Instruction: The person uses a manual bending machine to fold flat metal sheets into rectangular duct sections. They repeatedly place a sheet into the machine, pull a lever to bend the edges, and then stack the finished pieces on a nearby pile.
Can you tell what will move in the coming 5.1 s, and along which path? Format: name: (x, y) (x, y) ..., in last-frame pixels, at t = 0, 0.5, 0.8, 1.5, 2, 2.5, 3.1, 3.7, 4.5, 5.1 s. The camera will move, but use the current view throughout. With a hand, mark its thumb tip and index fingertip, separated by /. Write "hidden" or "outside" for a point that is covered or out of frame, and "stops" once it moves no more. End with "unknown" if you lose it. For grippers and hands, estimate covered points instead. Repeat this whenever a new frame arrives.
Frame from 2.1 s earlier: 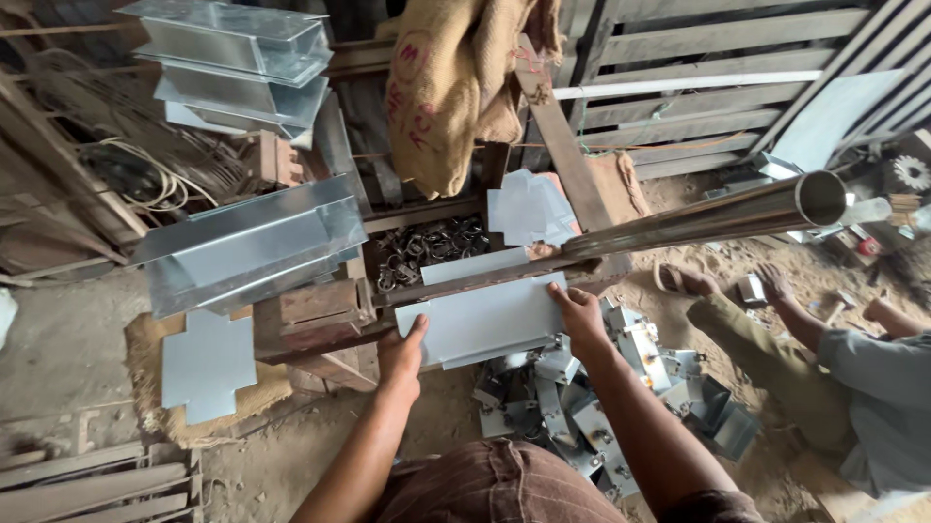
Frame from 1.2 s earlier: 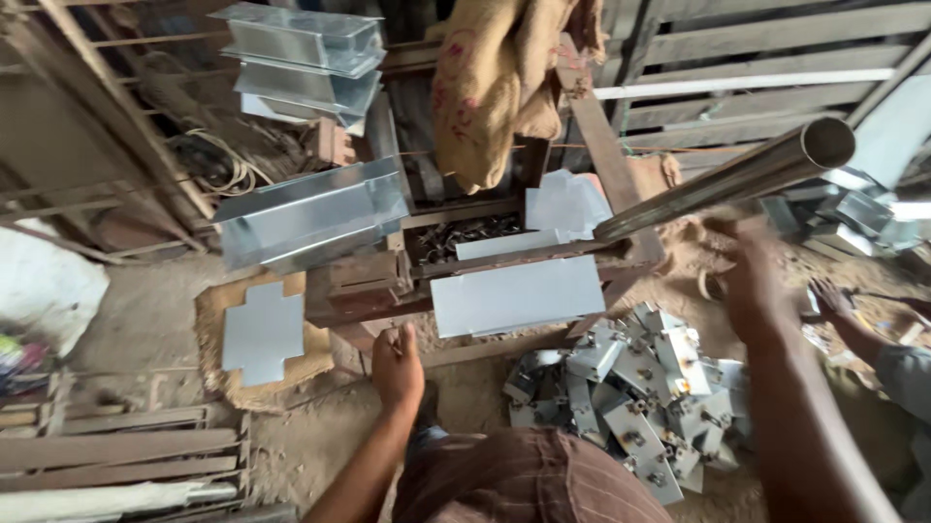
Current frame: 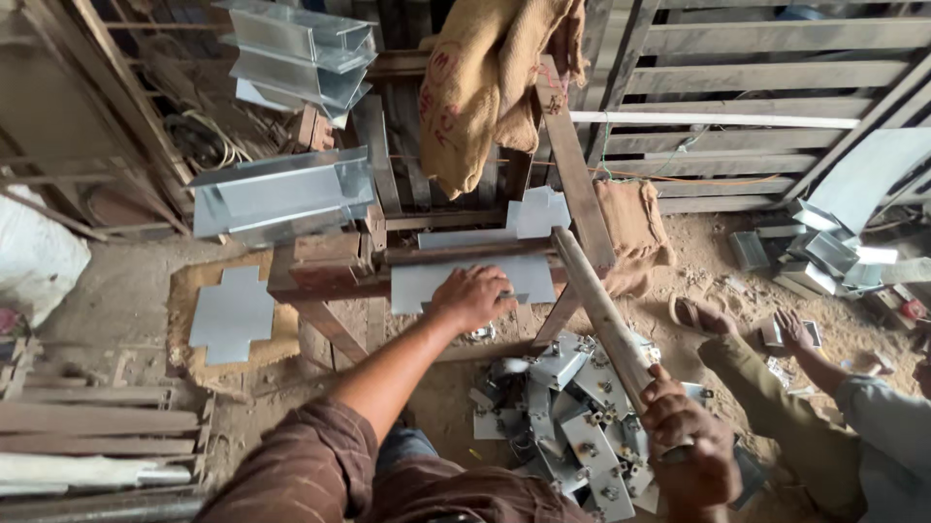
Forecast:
notched galvanized metal sheet: (471, 276) (470, 269) (471, 273) (470, 269) (469, 267) (458, 259) (473, 240) (478, 229) (470, 250) (477, 249)
steel pipe lever handle: (611, 327) (592, 283) (583, 326) (583, 341) (589, 342) (610, 253) (580, 102) (570, 95) (578, 91) (578, 91)
left hand: (515, 307)/(505, 295) (514, 299)/(504, 286) (516, 295)/(506, 290) (513, 292)/(503, 287) (504, 294)/(506, 283) (512, 275)/(503, 245) (514, 226)/(498, 204) (521, 218)/(496, 198) (518, 238)/(503, 204) (523, 244)/(509, 208)
right hand: (701, 434)/(657, 434) (580, 392)/(570, 361) (583, 416)/(582, 380) (587, 419)/(611, 384) (605, 434)/(616, 409) (691, 333)/(731, 258) (600, 7)/outside (579, 14)/outside (526, 253)/(540, 248) (531, 256)/(543, 255)

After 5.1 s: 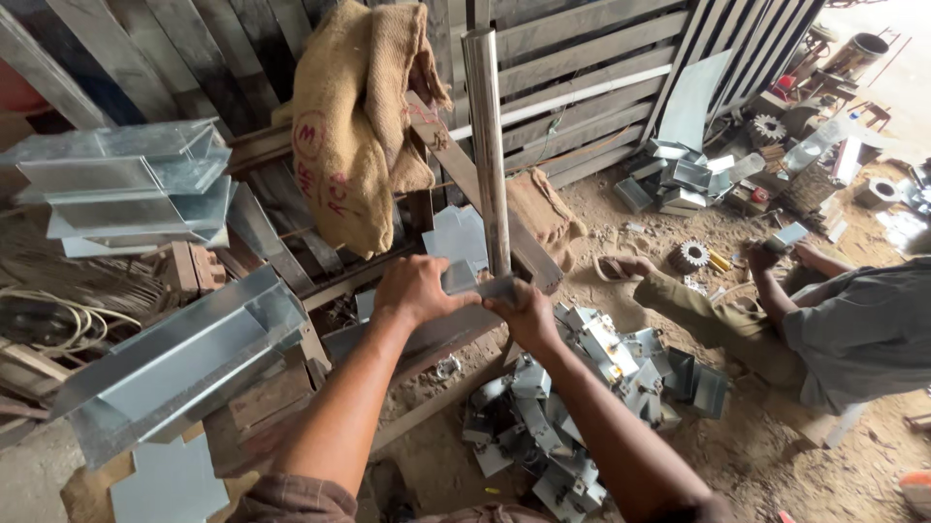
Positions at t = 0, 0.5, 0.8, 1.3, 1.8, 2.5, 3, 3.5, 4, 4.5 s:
notched galvanized metal sheet: (433, 325) (488, 359) (444, 324) (443, 341) (474, 361) (443, 320) (435, 311) (437, 315) (432, 347) (442, 341)
steel pipe lever handle: (489, 157) (489, 157) (489, 157) (489, 157) (489, 157) (489, 157) (489, 157) (489, 157) (584, 386) (612, 375)
left hand: (479, 306)/(448, 273) (495, 392)/(478, 331) (437, 382)/(414, 333) (427, 391)/(390, 349) (482, 385)/(472, 339) (458, 330)/(441, 293) (437, 309)/(425, 267) (446, 321)/(432, 285) (482, 354)/(470, 348) (479, 354)/(479, 356)
right hand: (488, 308)/(497, 301) (539, 391)/(524, 380) (483, 388)/(456, 376) (478, 401)/(456, 396) (534, 359)/(533, 335) (425, 371)/(505, 288) (397, 351)/(473, 274) (447, 366)/(489, 287) (681, 408)/(597, 393) (782, 384)/(656, 351)

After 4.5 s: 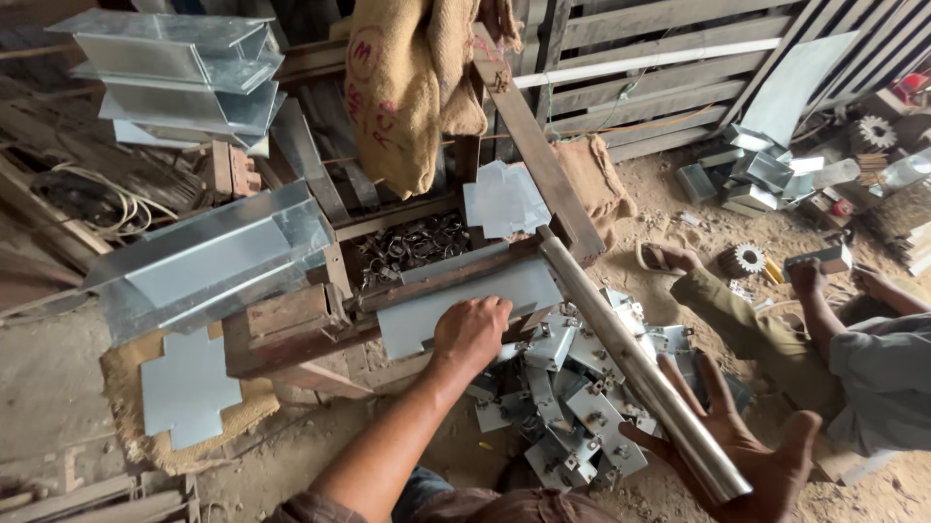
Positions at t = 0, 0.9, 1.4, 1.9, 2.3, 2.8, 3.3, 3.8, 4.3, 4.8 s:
notched galvanized metal sheet: (465, 295) (477, 266) (499, 285) (534, 302) (480, 266) (493, 258) (516, 241) (557, 247) (351, 283) (299, 226)
steel pipe lever handle: (640, 363) (562, 102) stops
left hand: (500, 315)/(500, 317) (507, 249)/(488, 206) (520, 265)/(509, 215) (500, 321)/(500, 273) (403, 367)/(377, 320) outside/(539, 505) outside (96, 496)/(143, 419) (49, 325)/(78, 308) (134, 237)/(134, 255)
right hand: (829, 413)/(692, 349) (620, 205)/(621, 188) (543, 266)/(552, 260) (548, 351)/(530, 342) (503, 342)/(474, 324) (508, 349)/(482, 333) (492, 335)/(474, 315) (553, 330)/(561, 325) (405, 257)/(407, 244) (303, 154)/(315, 164)

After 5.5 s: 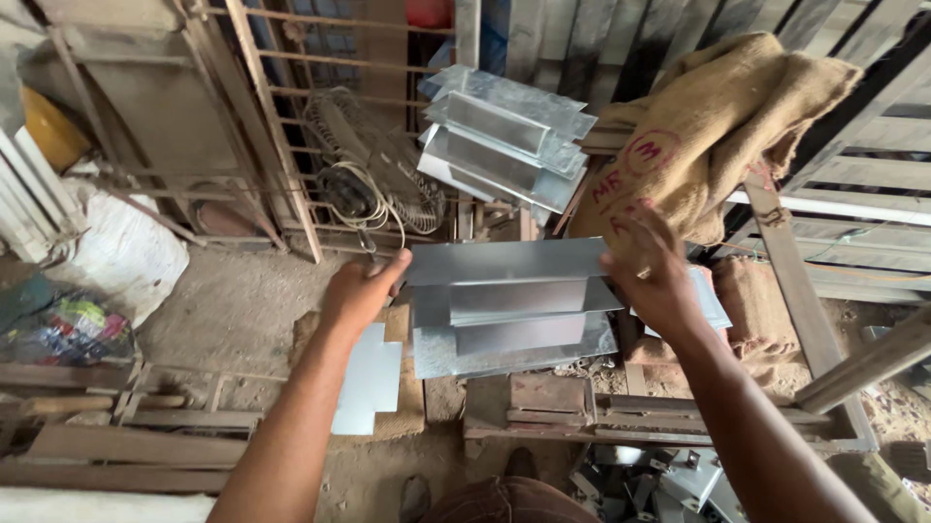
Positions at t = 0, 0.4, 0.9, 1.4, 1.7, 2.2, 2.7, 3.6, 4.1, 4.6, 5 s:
notched galvanized metal sheet: (365, 378) (365, 378) (365, 378) (365, 378) (353, 351) (331, 343) (347, 414) outside outside (740, 499) (730, 492)
left hand: (402, 259)/(388, 297) (299, 405)/(296, 414) (313, 486)/(305, 473) (292, 509)/(288, 503) (290, 491)/(289, 484) (289, 488)/(299, 490) (238, 486)/(289, 484) outside outside (657, 490)/(664, 486) (652, 481)/(657, 476)
right hand: (607, 263)/(627, 220) (569, 427)/(552, 431) (389, 447)/(395, 441) (373, 375)/(392, 372) (364, 378)/(401, 376) (341, 363)/(366, 369) (373, 422)/(368, 428) outside outside outside outside/(774, 513)

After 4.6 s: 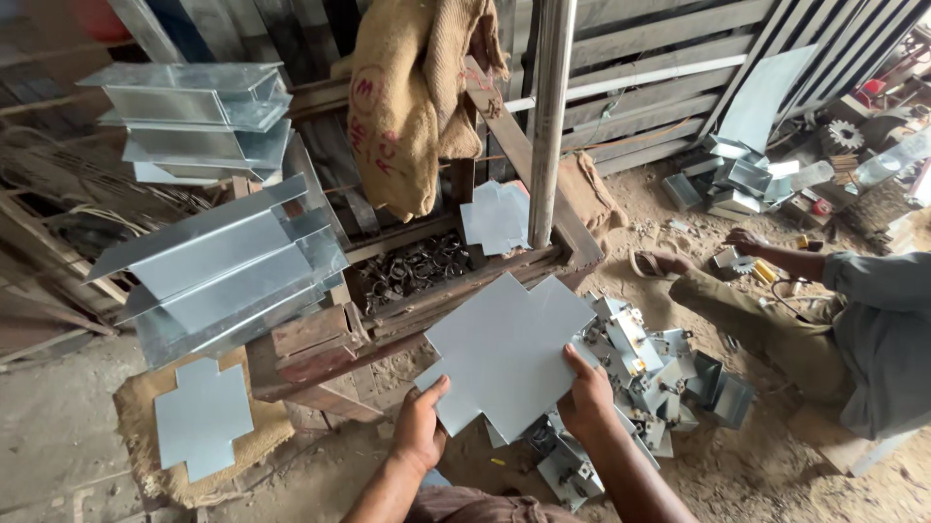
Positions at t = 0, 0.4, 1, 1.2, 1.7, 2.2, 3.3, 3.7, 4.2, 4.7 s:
notched galvanized metal sheet: (506, 353) (502, 352) (502, 351) (503, 352) (501, 350) (501, 349) (504, 349) (506, 345) (507, 355) (528, 344)
left hand: (442, 379)/(454, 373) (442, 374)/(453, 369) (438, 355)/(454, 354) (435, 359)/(452, 356) (437, 357)/(450, 352) (437, 353)/(458, 355) (436, 346)/(463, 348) (444, 353)/(462, 346) (454, 369)/(466, 365) (488, 374)/(491, 384)
right hand: (571, 346)/(572, 355) (568, 349)/(552, 352) (573, 337)/(555, 355) (569, 335)/(554, 350) (556, 335)/(548, 346) (554, 332)/(545, 339) (555, 333)/(553, 341) (557, 327)/(552, 337) (565, 333)/(558, 344) (580, 313)/(574, 326)

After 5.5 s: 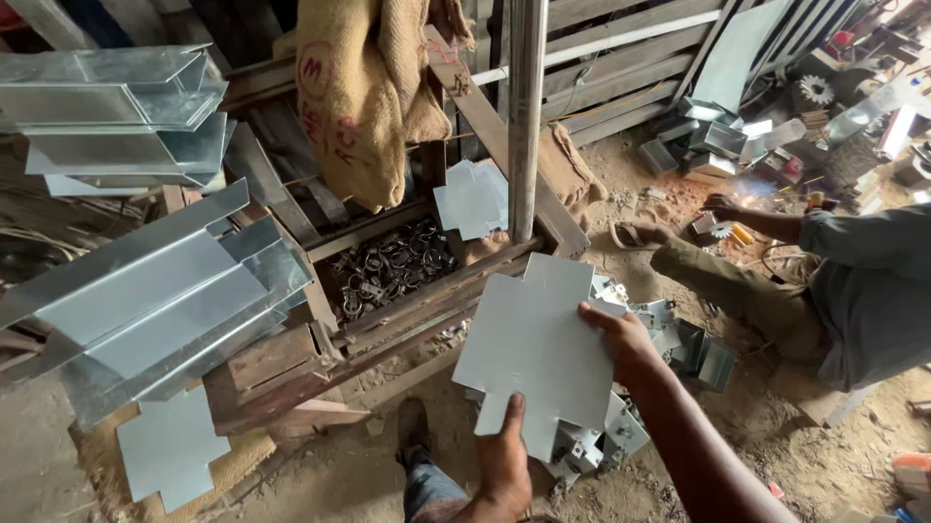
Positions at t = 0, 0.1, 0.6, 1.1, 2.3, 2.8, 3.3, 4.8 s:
notched galvanized metal sheet: (538, 352) (534, 356) (525, 358) (533, 358) (504, 357) (497, 338) (495, 340) (472, 326)
left hand: (510, 397)/(512, 403) (505, 400)/(509, 429) (495, 394)/(499, 397) (495, 397)/(498, 394) (441, 376)/(447, 362) (440, 352)/(440, 338) (425, 343)/(434, 342) (408, 353)/(414, 345)
right hand: (583, 307)/(576, 315) (584, 314)/(580, 322) (580, 316)/(576, 325) (584, 316)/(579, 319) (567, 330)/(570, 340) (558, 312)/(559, 319) (555, 329)/(550, 335) (529, 343)/(516, 340)

